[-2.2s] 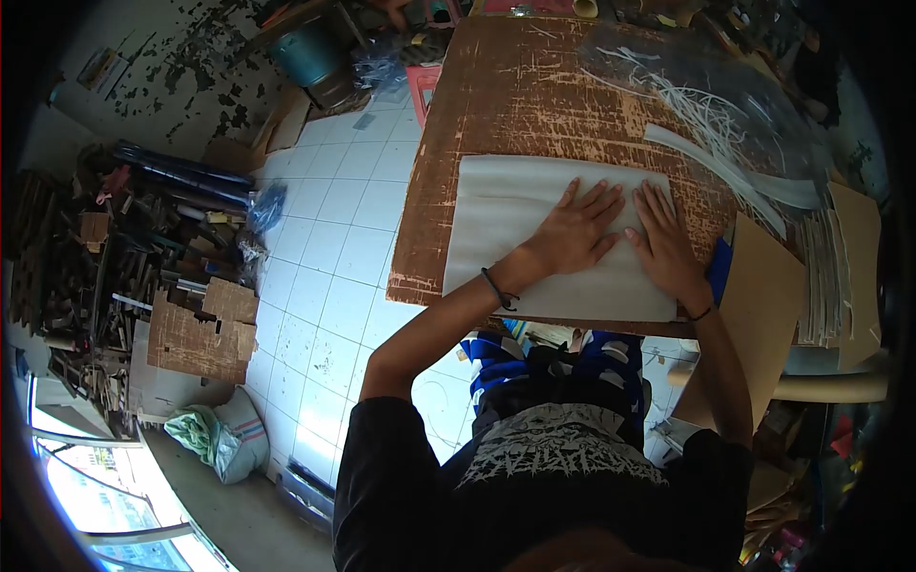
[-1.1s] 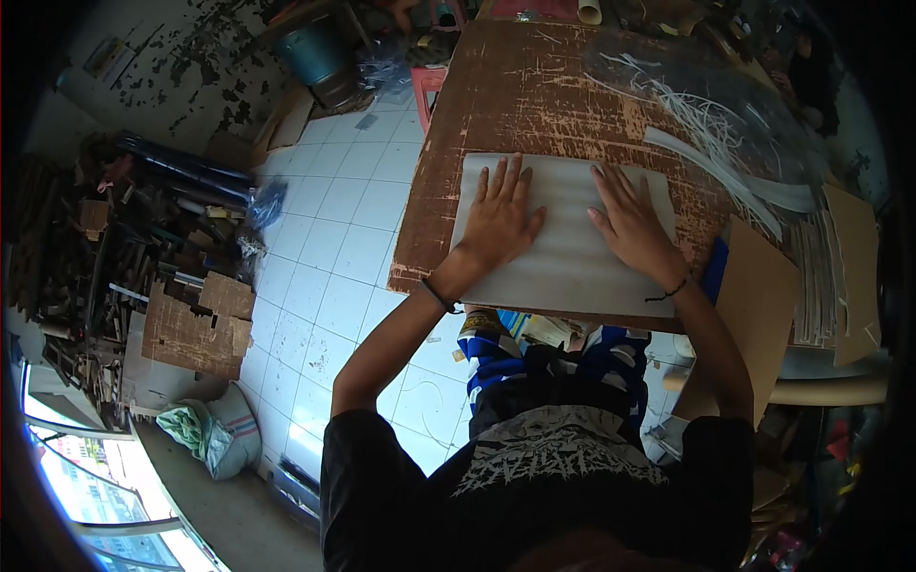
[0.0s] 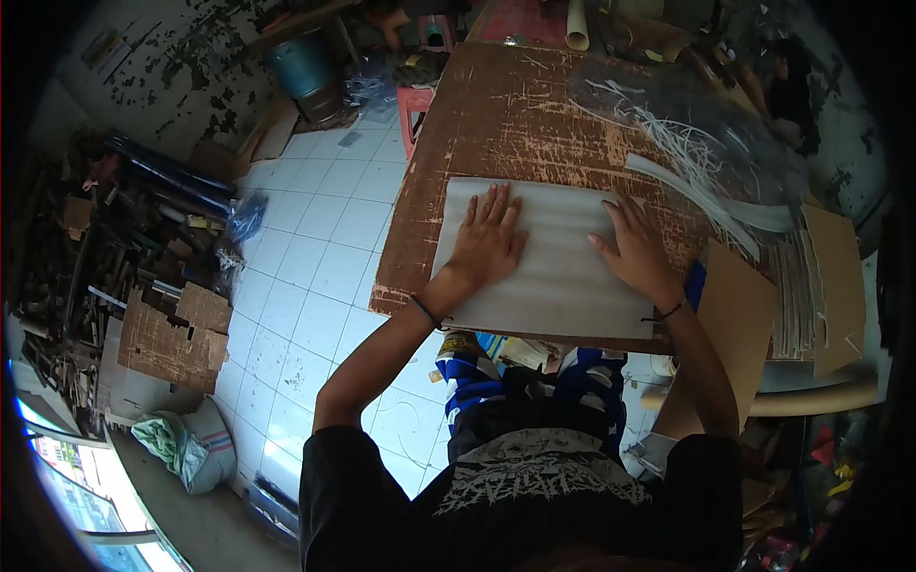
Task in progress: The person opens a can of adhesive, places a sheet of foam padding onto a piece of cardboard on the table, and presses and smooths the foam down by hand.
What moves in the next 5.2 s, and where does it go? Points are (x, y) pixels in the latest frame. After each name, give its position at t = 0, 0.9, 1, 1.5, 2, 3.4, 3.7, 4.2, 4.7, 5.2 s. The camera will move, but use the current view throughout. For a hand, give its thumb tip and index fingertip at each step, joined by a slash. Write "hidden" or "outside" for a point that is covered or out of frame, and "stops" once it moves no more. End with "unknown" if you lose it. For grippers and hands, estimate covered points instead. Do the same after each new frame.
left hand: (521, 233)/(512, 199) (517, 228)/(519, 196) (515, 226)/(519, 195) (517, 229)/(515, 187) (519, 226)/(516, 190) (521, 231)/(518, 189) (521, 226)/(516, 187) (521, 227)/(511, 183) (522, 231)/(499, 175) (520, 228)/(502, 168)
right hand: (593, 239)/(608, 201) (564, 244)/(569, 205) (577, 243)/(584, 203) (598, 240)/(608, 203) (595, 240)/(617, 194) (595, 240)/(604, 201) (599, 238)/(613, 194) (603, 236)/(620, 191) (603, 223)/(626, 169) (587, 233)/(587, 191)

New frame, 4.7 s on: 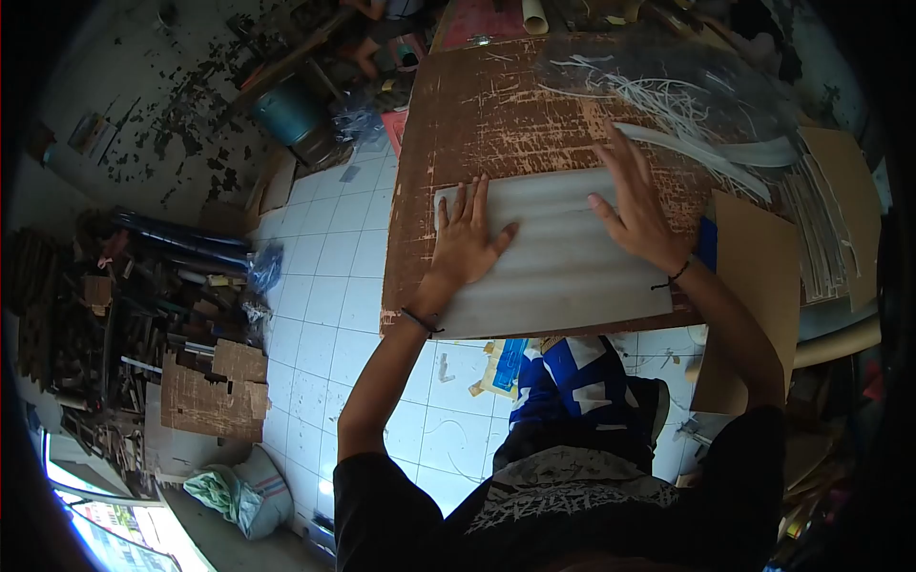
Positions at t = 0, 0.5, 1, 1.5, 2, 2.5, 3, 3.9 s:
right hand: (588, 199)/(598, 137) (582, 215)/(573, 171) (582, 207)/(580, 153) (582, 225)/(575, 167) (580, 228)/(567, 188) (580, 225)/(574, 164) (585, 223)/(574, 178) (580, 231)/(566, 189)

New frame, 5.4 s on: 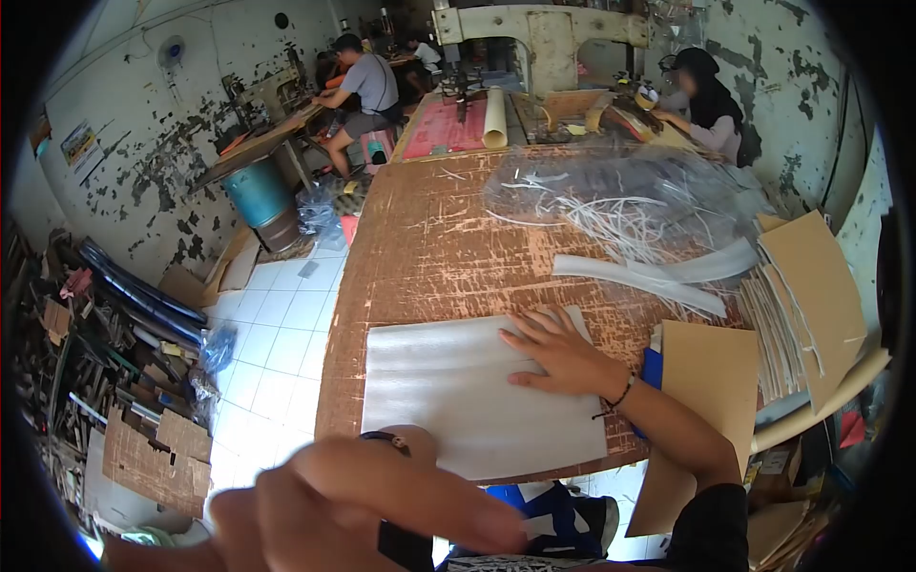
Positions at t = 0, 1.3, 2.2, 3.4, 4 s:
right hand: (512, 383)/(507, 332) (513, 378)/(505, 332) (513, 376)/(505, 318) (517, 362)/(513, 335) (523, 358)/(518, 341)

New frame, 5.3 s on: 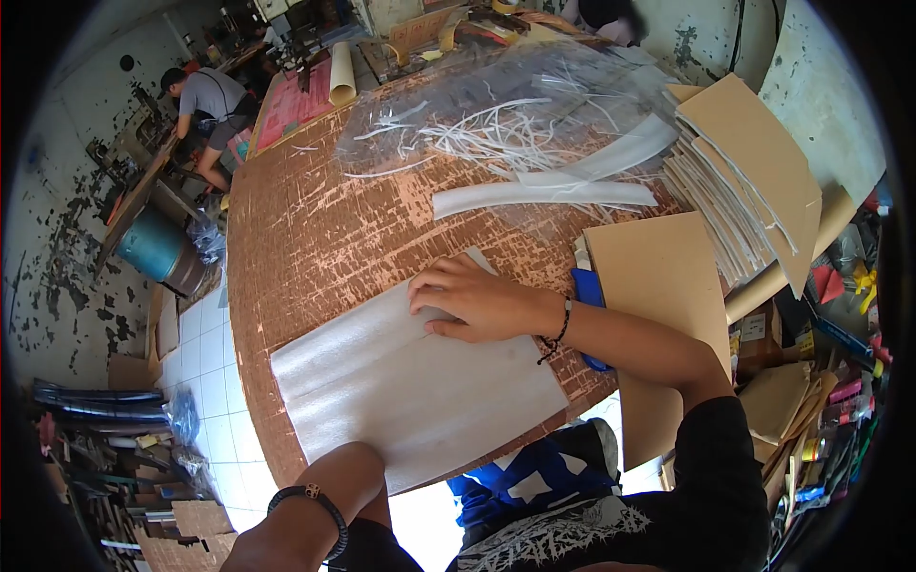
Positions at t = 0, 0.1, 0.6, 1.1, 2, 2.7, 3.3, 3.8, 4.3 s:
right hand: (431, 331)/(421, 315) (432, 331)/(421, 314) (432, 332)/(421, 314) (431, 333)/(421, 315) (432, 331)/(421, 314) (432, 333)/(407, 303) (433, 332)/(406, 300) (425, 337)/(403, 293) (428, 334)/(414, 309)

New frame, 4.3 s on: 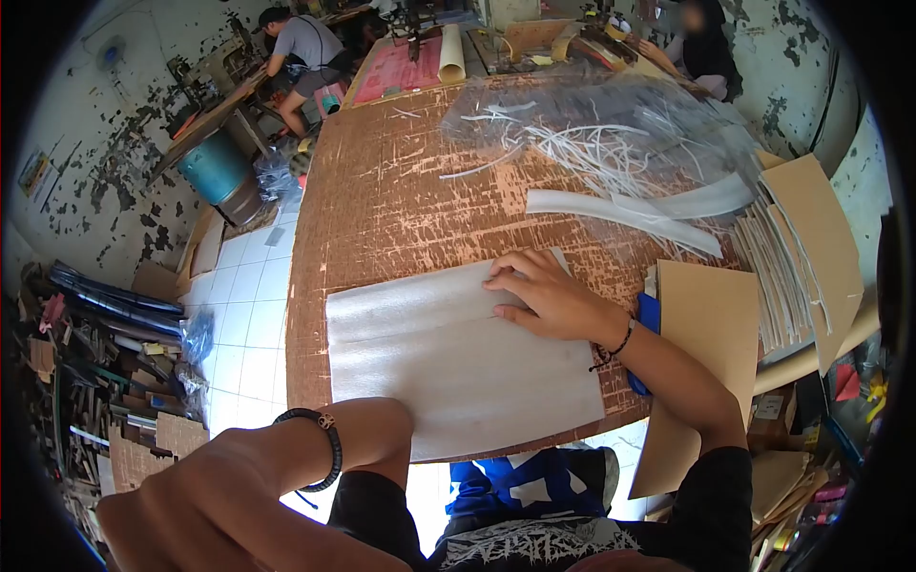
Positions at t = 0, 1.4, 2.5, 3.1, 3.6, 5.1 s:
right hand: (499, 315)/(491, 289) (498, 308)/(489, 269) (503, 313)/(494, 289) (504, 306)/(492, 279) (504, 304)/(499, 286) (504, 306)/(505, 298)

